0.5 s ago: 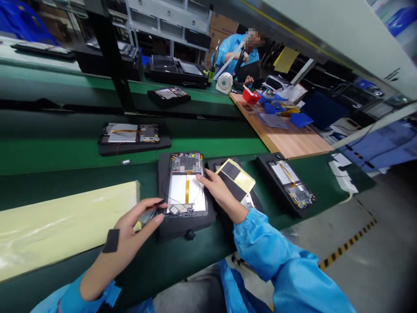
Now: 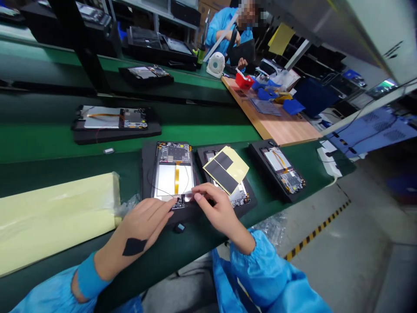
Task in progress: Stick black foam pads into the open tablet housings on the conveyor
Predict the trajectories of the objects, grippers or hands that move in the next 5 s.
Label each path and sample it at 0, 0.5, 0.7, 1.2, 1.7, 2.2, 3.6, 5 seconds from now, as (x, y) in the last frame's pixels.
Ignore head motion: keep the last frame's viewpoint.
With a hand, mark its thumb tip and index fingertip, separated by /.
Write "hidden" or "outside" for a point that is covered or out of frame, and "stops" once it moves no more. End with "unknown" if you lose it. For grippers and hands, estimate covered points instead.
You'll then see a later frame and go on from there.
black adhesive foam pad: (134, 247) (144, 225) (151, 228) (160, 218) (136, 221) (136, 224) (145, 235) (151, 208)
small wired speaker module: (188, 197) (193, 207) (194, 205) (206, 192) (187, 200) (186, 201) hidden hidden
left hand: (168, 212)/(176, 201) (190, 205)/(179, 189) (192, 207)/(185, 189) (182, 203)/(202, 192) (164, 205)/(186, 197) (164, 205)/(183, 201) (177, 214)/(189, 203) (180, 205)/(194, 191)
right hand: (195, 195)/(189, 195) (195, 206)/(195, 205) (197, 205)/(195, 206) (210, 191)/(206, 191) (190, 200)/(190, 202) (188, 199)/(188, 202) (199, 190)/(186, 187) (198, 193)/(199, 196)

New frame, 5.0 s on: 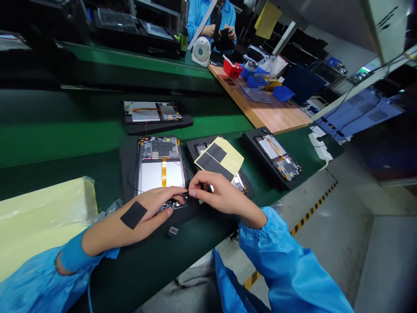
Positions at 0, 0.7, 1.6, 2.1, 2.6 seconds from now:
black adhesive foam pad: (134, 215) (124, 231) (131, 210) (134, 200) (145, 188)
left hand: (170, 207)/(186, 189) (156, 211)/(181, 196) unknown
right hand: (189, 191)/(192, 194) (203, 189)/(202, 184) (188, 205)/(190, 190) (191, 209)/(194, 194) (189, 209)/(195, 188)

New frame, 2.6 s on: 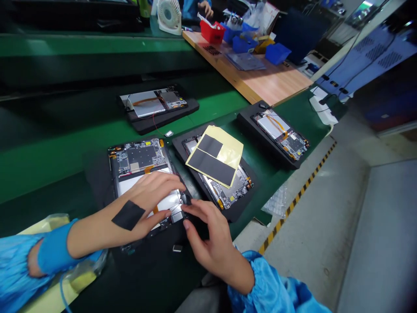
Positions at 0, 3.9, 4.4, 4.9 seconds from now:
black adhesive foam pad: (128, 215) hidden hidden (109, 234)
right hand: (189, 223)/(189, 202) (178, 209)/(183, 210) (178, 209)/(184, 202) (185, 223)/(178, 210)

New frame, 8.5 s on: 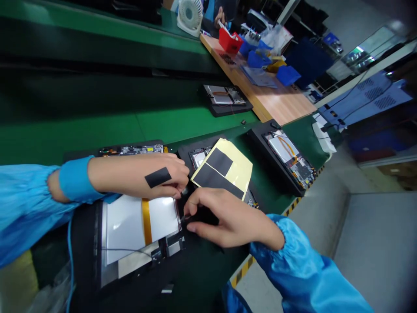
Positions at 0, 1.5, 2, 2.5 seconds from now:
black adhesive foam pad: (158, 177) (148, 166) stops
left hand: (181, 193)/(169, 197) (179, 178)/(168, 184) (179, 175)/(165, 183) (178, 175)/(165, 182)
right hand: (189, 228)/(191, 224) (185, 210)/(188, 211) (177, 199)/(177, 202) (175, 197)/(175, 197)

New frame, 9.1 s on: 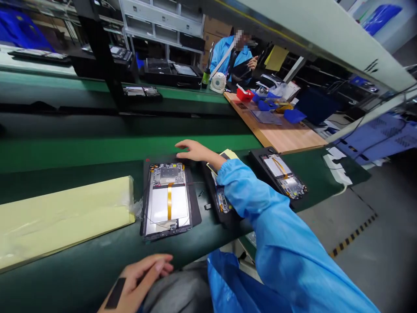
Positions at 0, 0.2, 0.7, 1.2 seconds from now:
black adhesive foam pad: (115, 293) (128, 275) (139, 245) (143, 235)
left hand: (162, 258)/(168, 252) (164, 242)/(173, 222) (175, 223)/(182, 212) (185, 226)/(186, 214)
right hand: (179, 157)/(175, 151) (198, 180)/(197, 174) (197, 197)/(199, 199) (189, 209)/(188, 206)

